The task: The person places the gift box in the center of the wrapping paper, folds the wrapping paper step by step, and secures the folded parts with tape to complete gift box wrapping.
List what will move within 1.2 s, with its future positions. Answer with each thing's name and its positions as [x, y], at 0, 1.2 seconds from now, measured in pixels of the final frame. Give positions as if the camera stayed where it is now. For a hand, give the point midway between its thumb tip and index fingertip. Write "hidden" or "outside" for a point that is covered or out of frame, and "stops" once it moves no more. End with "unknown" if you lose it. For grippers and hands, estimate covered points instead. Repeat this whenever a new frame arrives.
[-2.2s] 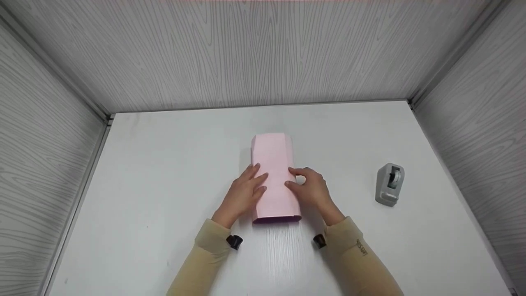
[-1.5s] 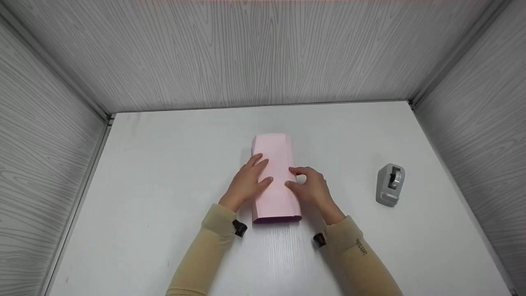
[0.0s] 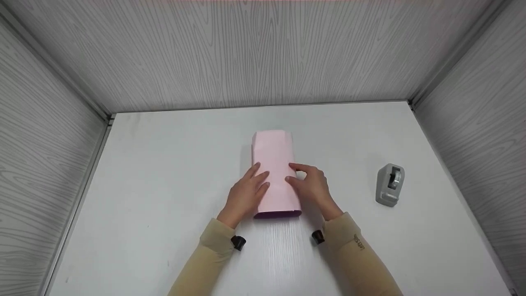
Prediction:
right hand: [285, 167] [314, 168]

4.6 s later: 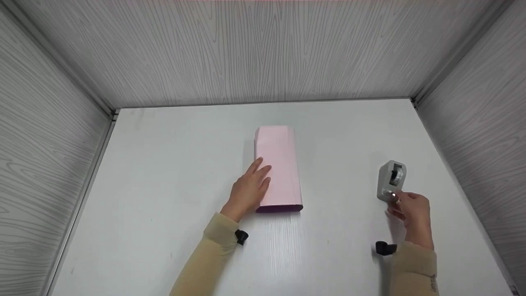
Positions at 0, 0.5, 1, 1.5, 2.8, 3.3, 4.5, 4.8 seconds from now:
piece of clear tape: [394, 195] [393, 197] [393, 199] [392, 200] [335, 185] [304, 171] [290, 162] [290, 163]
right hand: [394, 189] [390, 196] [388, 197] [387, 200] [331, 182] [300, 168] [288, 158] [287, 159]

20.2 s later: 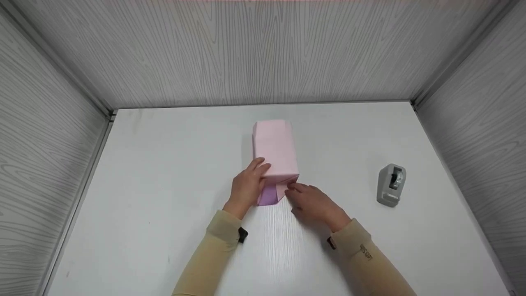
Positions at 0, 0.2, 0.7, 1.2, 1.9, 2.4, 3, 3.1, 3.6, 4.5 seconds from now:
left hand: [265, 168] [265, 167] [265, 167] [264, 167] [265, 167] [265, 168] [265, 168] [265, 167] [264, 168] [251, 177]
right hand: [286, 195] [285, 197] [283, 199] [273, 220] [279, 206] [280, 202] [286, 173] [286, 172] [282, 166] [279, 165]

